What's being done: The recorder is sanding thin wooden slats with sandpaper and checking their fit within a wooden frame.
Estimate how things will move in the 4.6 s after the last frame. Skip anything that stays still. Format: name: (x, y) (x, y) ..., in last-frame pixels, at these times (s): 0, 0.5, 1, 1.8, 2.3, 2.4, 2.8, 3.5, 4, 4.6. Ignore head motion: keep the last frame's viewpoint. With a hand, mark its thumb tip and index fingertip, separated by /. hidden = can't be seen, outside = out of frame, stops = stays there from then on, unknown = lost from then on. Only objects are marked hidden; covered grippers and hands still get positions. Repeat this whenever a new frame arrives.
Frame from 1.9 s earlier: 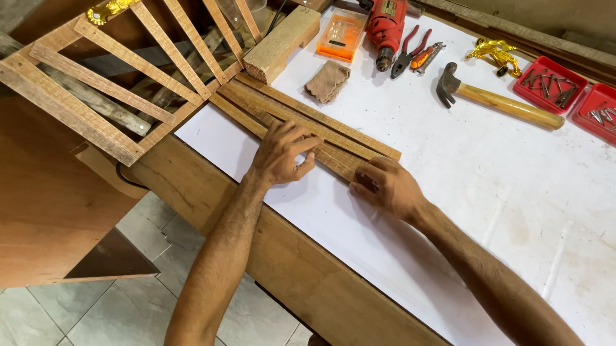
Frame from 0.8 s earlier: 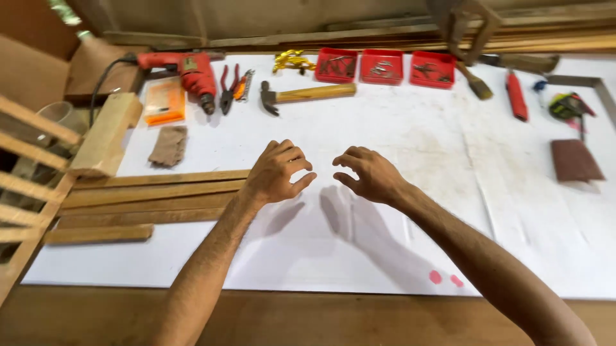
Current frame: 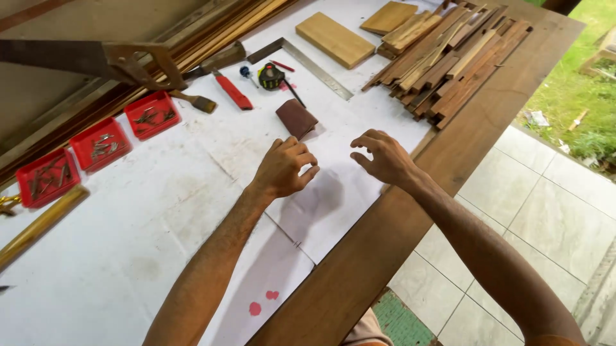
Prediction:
left hand: (316, 170)/(310, 168) (380, 125)/(378, 118) (394, 104)/(396, 91) (398, 92)/(401, 75) (391, 78)/(392, 78) (390, 79)/(392, 75) (396, 96)/(395, 79) (388, 86)/(395, 80) (396, 91)/(396, 85) (401, 90)/(394, 88)
right hand: (352, 157)/(352, 148) (403, 114)/(408, 101) (404, 94)/(410, 80) (409, 88)/(421, 78) (417, 82)/(421, 71) (418, 83)/(419, 72) (409, 90)/(416, 79) (409, 89)/(412, 82) (411, 89)/(411, 83) (410, 87)/(408, 80)

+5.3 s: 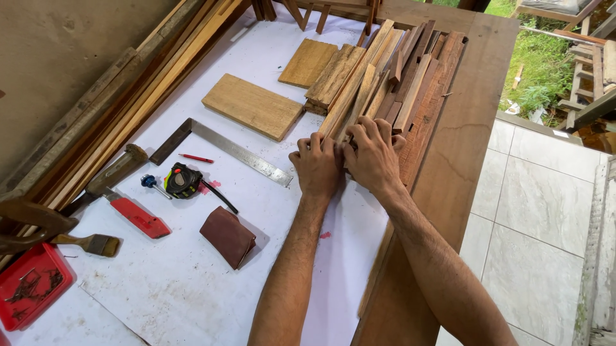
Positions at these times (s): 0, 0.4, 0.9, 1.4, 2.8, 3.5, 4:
long thin wooden slat: hidden hidden hidden hidden (337, 165) (323, 208) (245, 242)
left hand: (338, 147)/(330, 148) (332, 143)/(326, 142) (329, 141)/(326, 146) (343, 145)/(337, 144) (311, 222)/(301, 224) (299, 290)/(290, 284) outside/(219, 345)
right hand: (345, 149)/(350, 133) (346, 148)/(347, 134) (344, 150)/(348, 124) (350, 140)/(349, 121) (319, 196)/(322, 179) (313, 224)/(310, 210) (244, 254)/(233, 253)

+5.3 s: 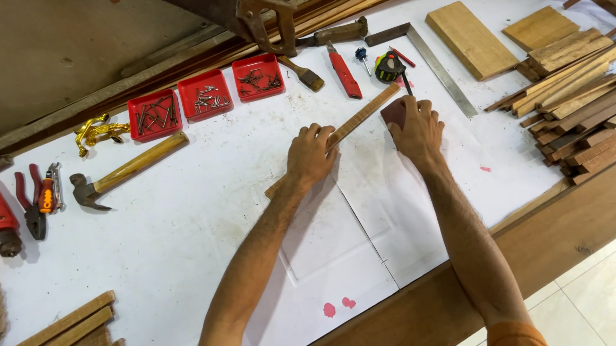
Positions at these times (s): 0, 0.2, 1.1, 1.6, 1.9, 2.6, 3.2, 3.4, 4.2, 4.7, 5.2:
folded maroon sandpaper: (397, 115) (392, 118) (387, 104) (395, 98) (402, 98) (410, 107) (411, 110) (416, 108) (419, 92) (413, 102) (411, 97)
left hand: (336, 149)/(330, 130) (341, 147)/(333, 132) (349, 139)/(347, 129) (351, 140)/(349, 133) (353, 140)/(356, 124) (356, 137)/(357, 125) (362, 123)/(360, 123) (365, 124)/(365, 117) (357, 129)/(361, 116) (357, 130)/(361, 118) (353, 133)/(360, 118)
right hand: (390, 129)/(403, 101) (388, 130)/(405, 96) (369, 123)/(358, 115) (367, 115)/(366, 110) (379, 114)/(371, 109) (386, 111)/(380, 103) (385, 112)/(385, 101) (385, 107)/(389, 99) (392, 102)/(391, 92) (382, 110)/(384, 100) (383, 97)/(383, 92)

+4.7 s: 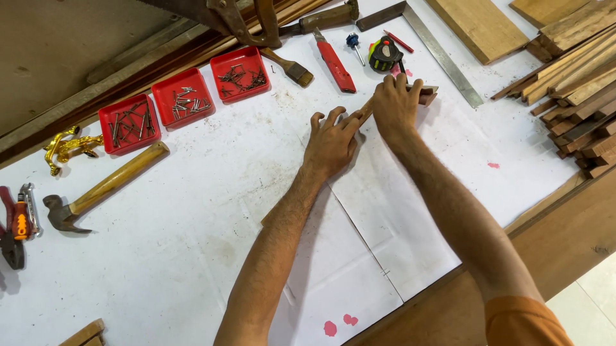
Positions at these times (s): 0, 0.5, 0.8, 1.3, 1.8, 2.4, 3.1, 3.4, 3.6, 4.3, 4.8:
folded maroon sandpaper: (418, 94) (415, 90) (419, 93) (423, 79) (426, 87) (416, 95) (392, 121) (400, 104) (398, 109) (417, 93) (407, 117)
left hand: (353, 134)/(358, 119) (349, 136)/(356, 119) (349, 137)/(355, 122) (349, 137)/(355, 125) (348, 137)/(353, 125) (347, 136)/(349, 129) (350, 135)/(347, 128) (351, 131)/(348, 126) (351, 131)/(353, 117) stops
right hand: (382, 105)/(385, 92) (383, 90)/(383, 84) (384, 98)/(380, 91) (393, 93)/(385, 85) (391, 98)/(386, 89) (386, 99)/(379, 92) (357, 127)/(357, 118) (367, 111)/(364, 100) (367, 117)/(363, 103) (382, 98)/(382, 91) (375, 117)/(375, 107)

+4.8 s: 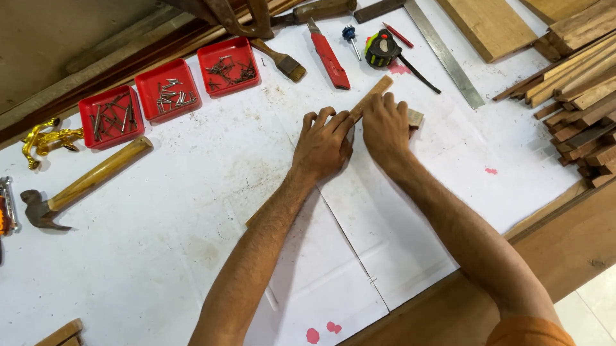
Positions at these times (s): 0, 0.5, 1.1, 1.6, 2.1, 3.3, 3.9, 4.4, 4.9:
long thin wooden slat: (320, 151) (321, 151) (322, 149) (322, 148) (322, 151) (320, 155) (298, 163) (291, 164) (291, 166)
folded maroon sandpaper: (408, 119) (415, 111) (423, 97) (414, 98) (397, 132) (405, 110) (373, 154) (356, 142) (357, 147)
left hand: (346, 136)/(350, 118) (345, 138)/(351, 116) (347, 138)/(353, 116) (346, 139)/(352, 116) (348, 134)/(343, 122) (339, 141)/(340, 123) (304, 168)/(307, 165) (303, 171)/(305, 167) (304, 174)/(306, 171)
right hand: (375, 118)/(375, 108) (381, 105)/(383, 95) (386, 95)/(389, 88) (375, 100)/(382, 89) (360, 129)/(362, 121) (369, 112)/(368, 105) (369, 178)/(347, 174) (349, 166)/(333, 164) (354, 175)/(335, 171)

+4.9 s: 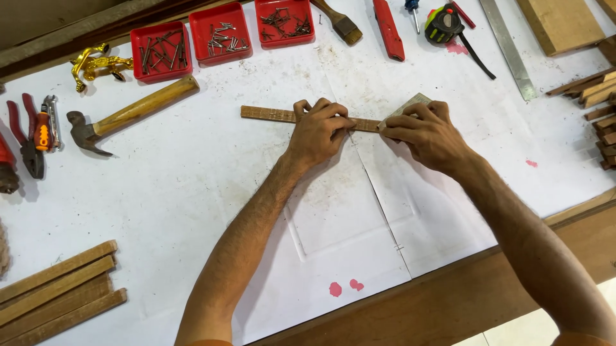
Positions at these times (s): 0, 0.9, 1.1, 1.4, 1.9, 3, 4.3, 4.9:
folded maroon sandpaper: (408, 111) (388, 112) (384, 109) (376, 110) (364, 114) (323, 102) (271, 100) (268, 95)
left hand: (350, 132)/(352, 129) (331, 125)/(332, 121) (329, 125)/(328, 123) (328, 125)/(328, 122) (324, 126)/(324, 123) (257, 113)/(253, 109) (244, 114)/(236, 90) (247, 114)/(238, 95)
right hand: (398, 140)/(381, 134) (373, 141)/(359, 130) (365, 137)/(351, 129) (360, 137)/(344, 129) (351, 139)/(336, 128) (313, 128)/(302, 124) (264, 122)/(253, 120) (259, 117)/(249, 114)

